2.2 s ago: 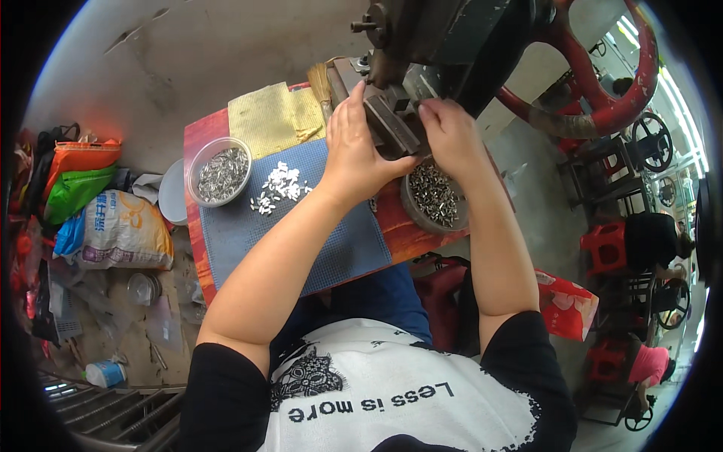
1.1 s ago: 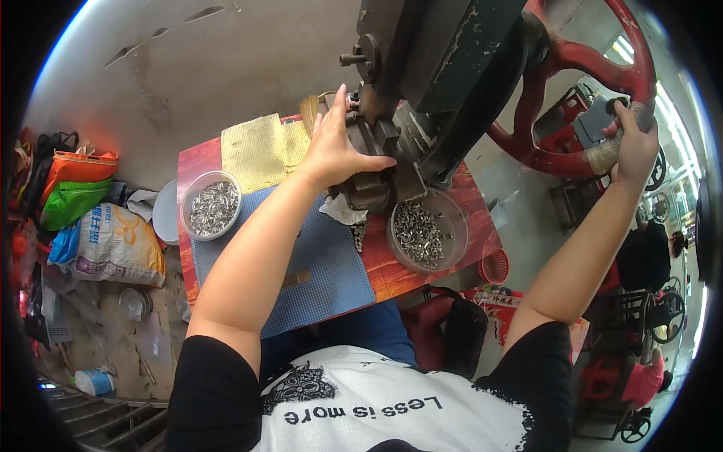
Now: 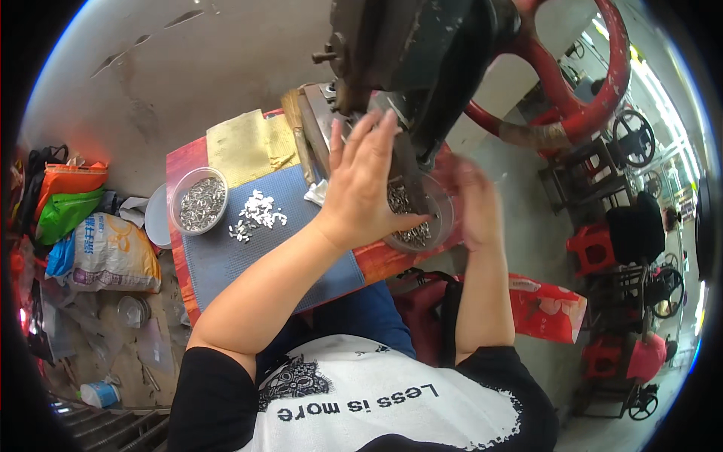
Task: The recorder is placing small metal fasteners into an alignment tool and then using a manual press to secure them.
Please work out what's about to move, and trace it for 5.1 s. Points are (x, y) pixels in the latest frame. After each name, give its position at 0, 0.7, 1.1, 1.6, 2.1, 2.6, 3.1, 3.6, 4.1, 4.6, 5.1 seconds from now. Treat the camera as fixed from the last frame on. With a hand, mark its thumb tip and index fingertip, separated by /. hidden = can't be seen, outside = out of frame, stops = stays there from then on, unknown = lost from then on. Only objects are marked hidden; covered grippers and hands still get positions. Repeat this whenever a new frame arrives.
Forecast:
dark slotted alignment bar: (411, 179) (425, 192) (285, 267) (246, 285) (246, 285) (259, 279) (266, 276) (275, 272) (275, 272) (267, 275) (262, 278)
flat gray metal strip: (406, 172) (308, 216) (280, 214) stops
left hand: (413, 212)/(386, 109) (324, 237)/(291, 185) (239, 220)/(234, 208) (249, 273)/(242, 259) (250, 236)/(246, 233) (246, 274)/(243, 270) (242, 285)/(240, 281) (263, 228)/(269, 220) (257, 231)/(253, 227) (249, 276)/(247, 272) (257, 256)/(257, 247)
right hand: (467, 161)/(459, 156) (428, 175)/(414, 183) (302, 269)/(295, 246) (257, 234)/(255, 227) (286, 244)/(284, 235) (297, 264)/(294, 259) (301, 262)/(297, 255) (293, 223)/(296, 218) (298, 247)/(297, 241) (295, 269)/(292, 262) (294, 219)/(297, 214)

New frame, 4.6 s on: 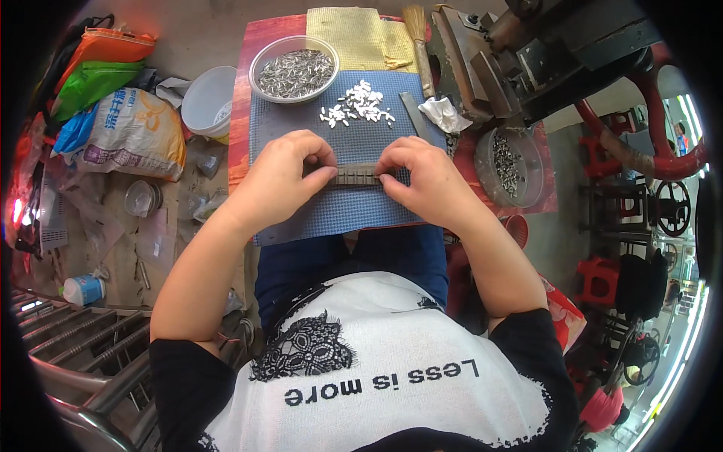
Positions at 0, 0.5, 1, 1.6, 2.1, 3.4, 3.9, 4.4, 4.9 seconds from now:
left hand: (329, 171)/(326, 166) (345, 151)/(346, 142) (368, 120)/(365, 112) (333, 177)/(333, 168) (358, 120)/(363, 119) (341, 177)/(347, 165) (301, 85)/(310, 55) (308, 77)/(308, 67) (296, 72)/(297, 62)
right hand: (386, 179)/(383, 171) (395, 126)/(399, 123) (386, 167)/(386, 157) (390, 125)/(390, 121) (388, 132)/(389, 125) (387, 169)/(399, 161) (390, 155)/(402, 156) (314, 63)/(323, 61) (294, 59)/(306, 60)

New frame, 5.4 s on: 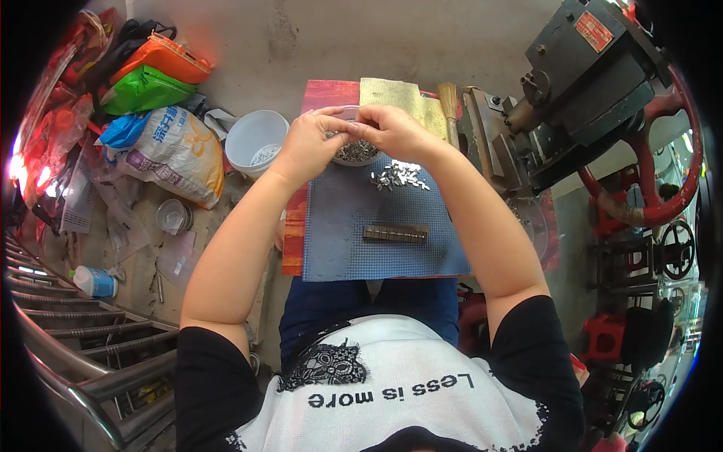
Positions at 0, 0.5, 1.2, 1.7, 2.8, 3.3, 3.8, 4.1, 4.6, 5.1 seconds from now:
dark slotted alignment bar: (395, 234) (395, 234) (395, 234) (395, 234) (376, 231) (386, 231) (395, 232) stops
left hand: (351, 137)/(357, 126) (351, 133)/(356, 125) (351, 132)/(336, 125) (356, 145)/(344, 129) (375, 238)/(359, 228) (374, 239)/(357, 229) stops
right hand: (347, 127)/(359, 133) (348, 126)/(360, 133) (347, 122)/(349, 127) (356, 131)/(360, 135) (380, 225)/(384, 220) (391, 226)/(398, 222) (414, 231)/(417, 225) (422, 231)/(424, 227) (397, 230)/(398, 224) (414, 148)/(416, 147)

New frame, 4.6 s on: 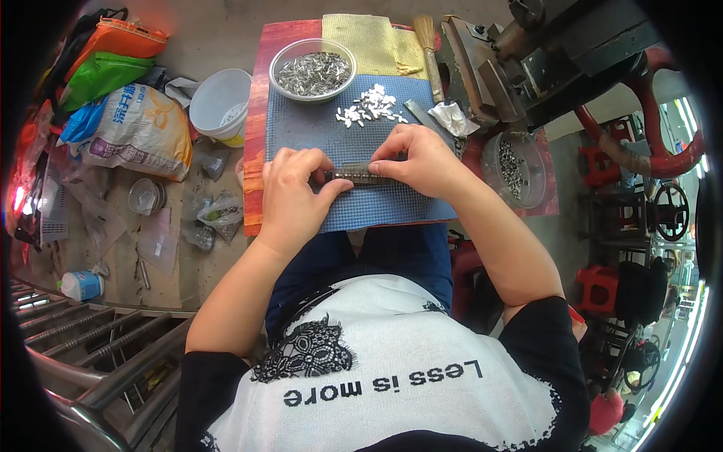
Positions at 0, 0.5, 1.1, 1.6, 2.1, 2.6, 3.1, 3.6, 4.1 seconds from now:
dark slotted alignment bar: (371, 174) (372, 176) (371, 175) (361, 179) (375, 181) (492, 91) (493, 94) (483, 70) (484, 73)
flat gray metal strip: (421, 116) (414, 127) (406, 139) (360, 171) (382, 171) (515, 85) (519, 87) hidden hidden
right hand: (374, 171)/(375, 164) (386, 75)/(388, 75) (418, 152)/(418, 136) (385, 183)/(381, 167) (402, 185)/(403, 168) (507, 97)/(516, 97) (639, 148)/(657, 181) (674, 139)/(683, 144) (649, 148)/(657, 156)

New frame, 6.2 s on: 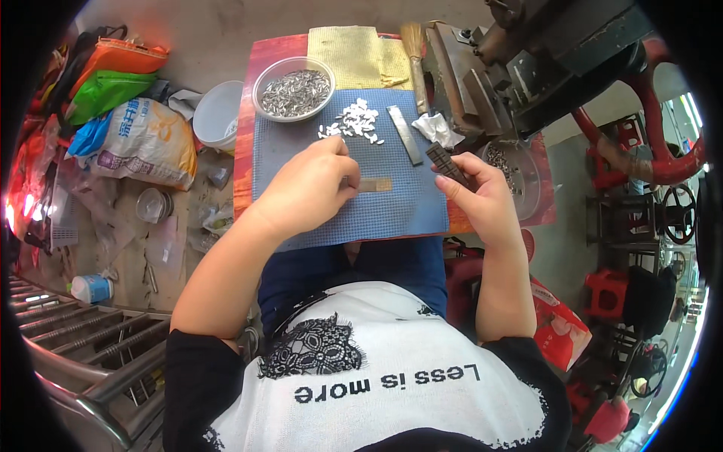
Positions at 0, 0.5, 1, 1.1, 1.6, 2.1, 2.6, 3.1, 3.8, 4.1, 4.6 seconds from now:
dark slotted alignment bar: (452, 171) (353, 185) (352, 188) (352, 188) (360, 188) stops
left hand: (347, 193)/(351, 182) (289, 86)/(286, 80) (330, 147)/(328, 141) (332, 145)/(328, 141) (330, 168)/(324, 161) (319, 194)/(316, 187) (342, 150)/(346, 141) (357, 142)/(352, 138) (329, 189)/(326, 183) (335, 159)/(336, 149) (348, 137)/(346, 130)
right hand: (439, 181)/(435, 168) (356, 196)/(358, 177) (346, 141)/(353, 137) (350, 141)/(356, 137) (389, 191)/(391, 184) (384, 160)/(384, 154) (394, 160)/(398, 157) (398, 166)/(400, 161) (374, 191)/(374, 185) (382, 150)/(383, 143) (378, 151)/(382, 146)

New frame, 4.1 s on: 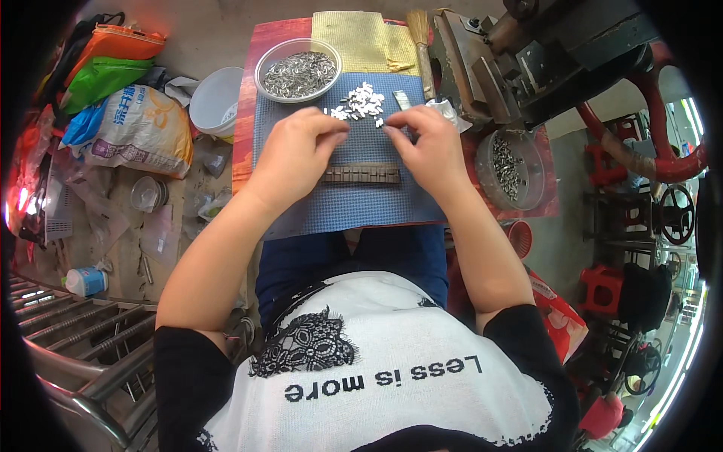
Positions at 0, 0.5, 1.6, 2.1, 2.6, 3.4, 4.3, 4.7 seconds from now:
left hand: (340, 142)/(341, 132) (353, 120)/(351, 114) (343, 169)/(339, 162) (350, 145)/(351, 135) (366, 116)/(361, 109) (348, 141)/(344, 136) (353, 176)/(348, 169) (294, 76)/(291, 59)
right hand: (389, 134)/(389, 128) (384, 135)/(388, 131) (389, 143)/(388, 139) (382, 126)/(388, 123) (386, 132)/(388, 125) (398, 177)/(398, 169) (401, 173)/(398, 165) (402, 173)/(399, 165)

